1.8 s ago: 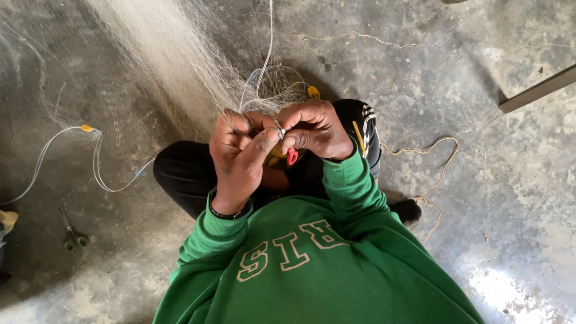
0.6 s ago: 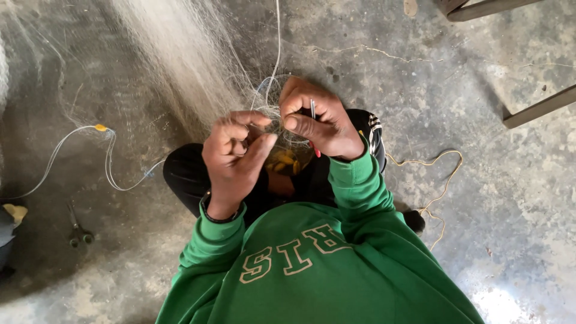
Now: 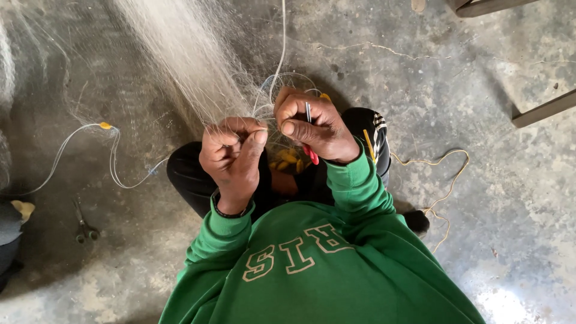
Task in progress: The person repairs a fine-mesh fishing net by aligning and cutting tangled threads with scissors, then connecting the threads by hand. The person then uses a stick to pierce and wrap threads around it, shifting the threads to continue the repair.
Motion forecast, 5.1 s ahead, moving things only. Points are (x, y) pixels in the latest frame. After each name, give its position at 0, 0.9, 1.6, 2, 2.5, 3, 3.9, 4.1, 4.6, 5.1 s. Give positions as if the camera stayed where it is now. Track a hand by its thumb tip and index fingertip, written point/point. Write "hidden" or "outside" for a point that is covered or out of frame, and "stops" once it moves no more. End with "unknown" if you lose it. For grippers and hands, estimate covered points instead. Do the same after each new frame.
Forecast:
red-handled thread snips: (310, 133) (302, 107) (286, 139) (284, 142) (306, 133) (301, 127) (320, 125) (321, 125) (325, 135) (306, 159)
left hand: (263, 129)/(242, 148) (267, 128)/(247, 146) (273, 135)/(248, 152) (275, 137)/(249, 154) (268, 131)/(243, 150) (264, 120)/(241, 144) (288, 130)/(262, 126) (285, 128)/(265, 125) (280, 122)/(254, 130) (283, 132)/(269, 135)
right hand: (279, 121)/(283, 129) (311, 108)/(304, 105) (284, 141)/(287, 136) (282, 143)/(282, 138) (295, 118)/(290, 114) (262, 138)/(269, 134) (296, 107)/(302, 113) (298, 105)/(302, 113) (335, 102)/(307, 126) (294, 144)/(293, 141)

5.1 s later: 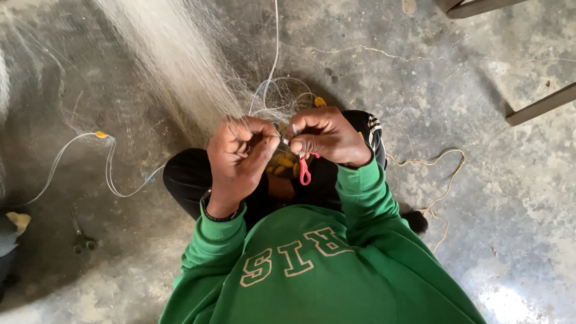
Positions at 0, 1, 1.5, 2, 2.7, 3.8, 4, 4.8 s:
red-handled thread snips: (301, 162) (312, 152) (292, 137) (308, 114) (353, 101) (376, 126) (367, 119) (384, 125)
fine white fishing net: (189, 67) (183, 68) (162, 62) (146, 58) (126, 44) (125, 43) (127, 45) (138, 59)
thin metal stick: hidden hidden hidden hidden (230, 140) (200, 121) (203, 127) hidden
left hand: (277, 135)/(264, 139) (280, 138)/(261, 139) (277, 159)/(249, 150) (273, 162)/(257, 150) (219, 142)/(208, 144) (211, 122)/(182, 126) (211, 127)/(189, 130) (223, 159)/(223, 140)
right hand: (289, 147)/(288, 144) (286, 135)/(286, 145) (287, 120)/(285, 136) (312, 82)/(308, 98) (348, 70)/(341, 90) (386, 105)/(373, 118) (375, 91)/(365, 108) (451, 96)/(409, 98)

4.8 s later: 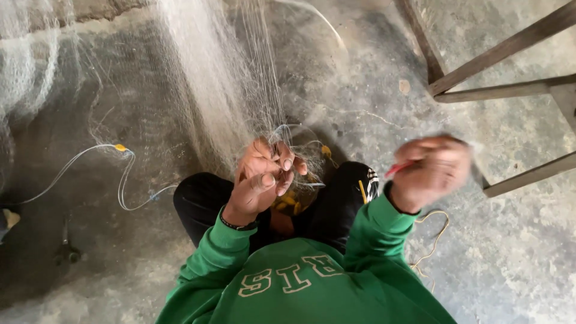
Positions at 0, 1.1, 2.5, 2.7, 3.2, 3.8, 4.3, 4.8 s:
red-handled thread snips: (398, 168) (319, 132) (308, 140) (311, 140) (311, 135) (300, 132) (306, 137) (301, 139)
left hand: (269, 176)/(270, 161) (262, 168)/(262, 155) (262, 174)/(253, 156) (261, 172)/(254, 155) (254, 166)/(249, 156) (259, 167)/(251, 157) (259, 166)/(250, 155) (264, 166)/(253, 159)
right hand: (452, 151)/(419, 150) (296, 138)/(297, 141) (286, 148)/(288, 150) (289, 144)/(290, 147) (285, 139)/(282, 140) (277, 141)/(277, 148) (284, 139)/(286, 145) (279, 144)/(280, 149)

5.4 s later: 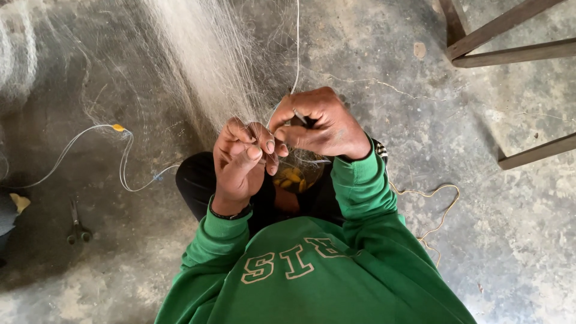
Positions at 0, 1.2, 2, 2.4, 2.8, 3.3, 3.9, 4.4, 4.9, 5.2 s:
red-handled thread snips: (302, 119) (306, 113) (307, 115) (306, 114) (307, 115) (315, 109) (300, 113) (303, 112) (298, 111) (292, 109)
thin metal stick: (253, 141) (254, 138) hidden hidden hidden hidden (263, 132) stops
left hand: (256, 150)/(246, 142) (263, 148)/(250, 137) (263, 138)/(278, 122) (262, 133)/(273, 113) (261, 134)/(270, 111) (258, 136)/(268, 113) (260, 141)/(267, 117) stops
right hand: (273, 127)/(274, 131) (276, 121)/(276, 125) (280, 128)/(283, 131) (278, 125)/(283, 128) (280, 129)/(285, 133) (284, 117)/(283, 116) (273, 140)/(276, 140) (275, 134)/(276, 132) (276, 132)/(282, 131) (274, 129)/(280, 127)

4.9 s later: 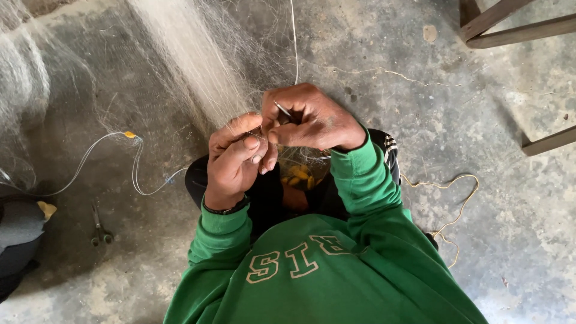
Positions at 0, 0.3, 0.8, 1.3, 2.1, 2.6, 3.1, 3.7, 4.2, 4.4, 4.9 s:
red-handled thread snips: (285, 112) (280, 111) (283, 111) (284, 111) (301, 116) (312, 118) (306, 115) (308, 119) (294, 119) (301, 118) (306, 136)
fine white fishing net: (198, 70) (198, 70) (199, 70) (195, 69) (189, 64) (191, 61) (196, 67) (200, 69) (202, 69) stops
thin metal stick: (256, 135) (257, 133) (258, 131) (260, 128) hidden hidden (270, 137) (260, 126) (258, 125) (258, 125) (259, 133)
left hand: (254, 146)/(259, 119) (254, 142)/(259, 117) (256, 140)/(260, 115) (252, 142)/(256, 120) (261, 142)/(259, 137) (277, 145)/(271, 142) (262, 144)/(263, 139) (263, 139)/(263, 138) (263, 136)/(263, 139) (263, 136)/(263, 136) (263, 139)/(261, 130)
right hand: (264, 135)/(270, 134) (264, 132)/(269, 130) (268, 129)/(269, 130) (267, 132)/(270, 135) (274, 133)/(278, 134) (282, 131)/(285, 131) (272, 128)/(280, 127) (275, 129)/(280, 128) (269, 146)/(271, 146) (264, 140)/(265, 139) (275, 131)/(276, 130)

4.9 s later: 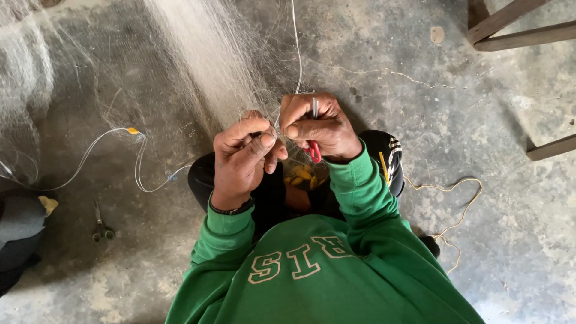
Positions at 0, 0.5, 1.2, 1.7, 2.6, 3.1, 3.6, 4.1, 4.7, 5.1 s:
red-handled thread snips: (315, 137) (313, 139) (315, 139) (319, 138) (321, 136) (324, 135) (321, 125) (317, 117) (312, 117) (301, 121)
thin metal stick: (266, 132) hidden hidden hidden hidden (270, 136) (256, 141) (250, 133) (248, 132) (259, 133)
left hand: (270, 139)/(268, 130) (259, 140)/(253, 131) (269, 145)/(271, 142) (270, 139)/(278, 149) (255, 138)/(259, 147) (272, 143)/(249, 156) (265, 152)/(249, 155) (263, 148)/(242, 154) (261, 145)/(240, 153) (270, 146)/(248, 158)
right hand: (284, 131)/(284, 130) (290, 133)/(287, 132) (295, 130)/(294, 132) (292, 134)/(296, 140) (302, 131)/(301, 128) (294, 123)/(296, 117) (289, 131)/(272, 118) (282, 125)/(285, 128) (279, 126)/(283, 131) (265, 139)/(274, 141)

